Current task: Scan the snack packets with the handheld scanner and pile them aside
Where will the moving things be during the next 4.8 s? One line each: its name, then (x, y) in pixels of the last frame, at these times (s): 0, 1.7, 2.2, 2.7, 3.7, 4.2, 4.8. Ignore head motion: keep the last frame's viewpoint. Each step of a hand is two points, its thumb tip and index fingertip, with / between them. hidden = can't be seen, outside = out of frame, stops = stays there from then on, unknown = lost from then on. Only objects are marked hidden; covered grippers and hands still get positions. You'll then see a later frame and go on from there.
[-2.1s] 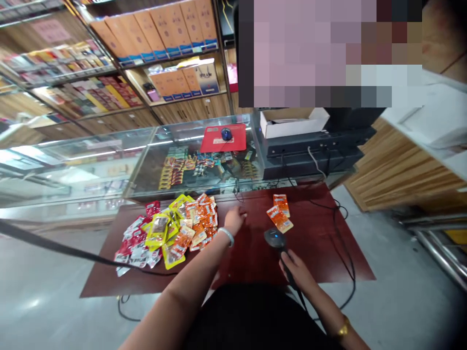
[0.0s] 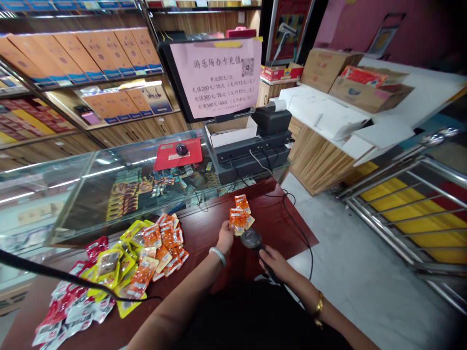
handheld barcode scanner: (253, 242) (229, 246) (244, 248) (229, 252) (219, 253) (226, 248) (242, 237)
orange snack packet: (238, 220) (256, 219) stops
orange snack packet: hidden (214, 224) (238, 221) (248, 225) stops
orange snack packet: hidden hidden hidden hidden hidden (194, 246) (231, 231)
left hand: (236, 223)/(235, 222) (213, 220)/(209, 223) (237, 219)/(235, 220) (181, 250)/(174, 245) (147, 275)/(144, 280) (192, 247)/(192, 246) (228, 238)/(228, 235)
right hand: (259, 249)/(259, 256) (232, 254)/(237, 261) (248, 255)/(250, 263) (233, 259)/(239, 267) (222, 260)/(228, 268) (231, 256)/(236, 264) (247, 243)/(247, 251)

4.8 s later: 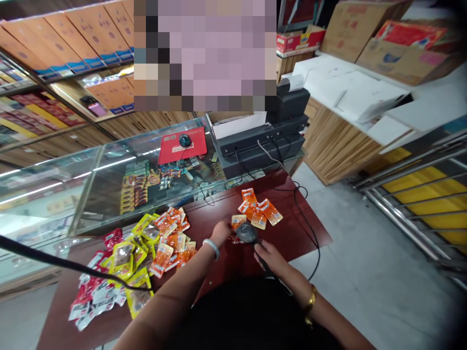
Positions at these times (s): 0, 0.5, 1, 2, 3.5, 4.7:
handheld barcode scanner: (249, 236) (263, 234) (225, 249) (211, 246) (204, 257) (246, 233)
orange snack packet: (238, 227) (259, 210) (253, 213) (253, 213) (253, 213) hidden
orange snack packet: hidden (186, 260) (172, 268) (198, 240) (236, 216) hidden
orange snack packet: hidden hidden hidden hidden (164, 248) (231, 224)
left hand: (235, 233)/(236, 230) (248, 214)/(244, 210) (183, 260)/(179, 261) (209, 242)/(211, 237) (166, 255)/(169, 239) (231, 231)/(226, 224)
right hand: (254, 244)/(254, 250) (268, 242)/(267, 247) (229, 256)/(236, 261) (214, 255)/(219, 258) (206, 266)/(215, 269) (250, 242)/(250, 248)

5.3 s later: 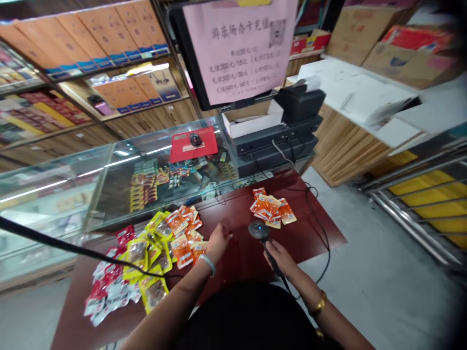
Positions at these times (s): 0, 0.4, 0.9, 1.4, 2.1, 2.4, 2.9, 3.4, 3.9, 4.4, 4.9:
handheld barcode scanner: (260, 233) (232, 248) (232, 247) (263, 237) (243, 244) (227, 253) (229, 245) (256, 239) (256, 241) (225, 254) (230, 255)
orange snack packet: (200, 252) (200, 252) (221, 244) (250, 223) (285, 206) stops
orange snack packet: (182, 251) (182, 251) (182, 251) (182, 251) (182, 251) (183, 250) (215, 239) (243, 231) (268, 210) stops
orange snack packet: hidden hidden hidden hidden hidden (199, 248) (199, 248) (199, 248) (199, 248) (199, 248) (212, 254)
left hand: (230, 234)/(227, 228) (200, 269)/(190, 261) (222, 254)/(219, 250) (252, 233)/(246, 228) (198, 253)/(186, 250) (189, 262)/(179, 264) (217, 250)/(216, 243) (246, 241)/(244, 234) (236, 240)/(235, 235) (216, 272)/(214, 252) (214, 260)/(202, 250)
right hand: (266, 241)/(265, 248) (237, 254)/(243, 261) (237, 254)/(242, 260) (269, 246)/(268, 253) (248, 252)/(253, 260) (232, 261)/(237, 266) (235, 254)/(240, 260) (263, 248)/(262, 254) (261, 249)/(264, 257) (230, 262)/(236, 267) (234, 263)/(239, 268)

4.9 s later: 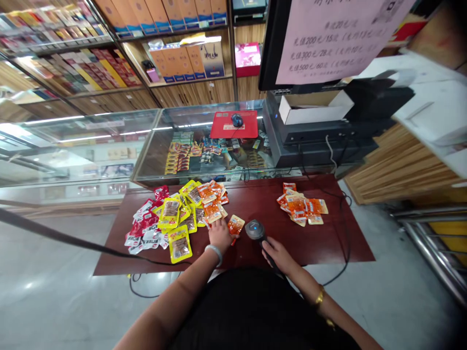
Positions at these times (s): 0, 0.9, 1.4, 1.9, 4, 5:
handheld barcode scanner: (257, 233) (289, 230) (306, 233) (299, 232) (295, 240) (264, 235)
orange snack packet: (234, 228) (271, 218) (296, 216) (332, 223) stops
orange snack packet: (212, 212) (212, 212) (212, 212) (212, 212) (289, 204) (325, 205)
orange snack packet: hidden hidden hidden (265, 218) (265, 218) (240, 228)
left hand: (234, 234)/(225, 223) (266, 223)/(266, 219) (290, 225)/(289, 219) (252, 216)/(252, 210) (292, 209)/(289, 204) (233, 235)/(230, 226)
right hand: (262, 241)/(262, 247) (296, 239)/(287, 241) (314, 243)/(302, 244) (306, 242)/(299, 248) (302, 248)/(296, 256) (270, 243)/(269, 251)

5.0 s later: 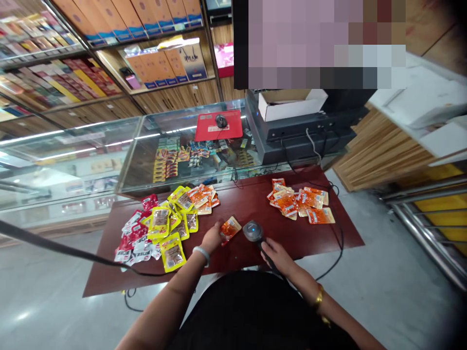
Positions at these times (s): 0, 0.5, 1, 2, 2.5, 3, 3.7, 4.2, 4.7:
handheld barcode scanner: (255, 234) (270, 234) (302, 233) (221, 222) (237, 224) (258, 225) (270, 227) (252, 229) (253, 232)
orange snack packet: (229, 230) (254, 228) (297, 211) (323, 216) stops
orange snack packet: hidden hidden hidden (197, 201) (218, 203) (243, 205) (277, 219) stops
orange snack packet: hidden hidden hidden hidden hidden (206, 201) (206, 201) (212, 213) (224, 217)
left hand: (227, 238)/(223, 229) (251, 236)/(248, 230) (290, 226)/(288, 216) (198, 203)/(200, 206) unknown
right hand: (261, 242)/(262, 249) (277, 243)/(275, 250) (309, 243)/(300, 246) (225, 228)/(230, 234) (241, 233)/(245, 240) (263, 232)/(263, 240) (275, 235)/(275, 244) (257, 237)/(260, 245) (258, 240)/(261, 247)

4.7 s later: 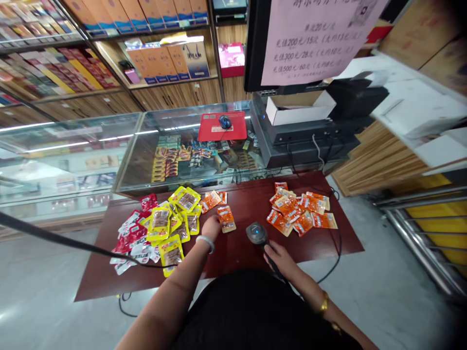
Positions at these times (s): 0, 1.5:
handheld barcode scanner: (258, 236) (280, 235)
orange snack packet: (226, 219) (287, 202)
left hand: (227, 223)/(222, 222) (270, 204)/(269, 203)
right hand: (265, 245)/(265, 252) (287, 243)/(281, 247)

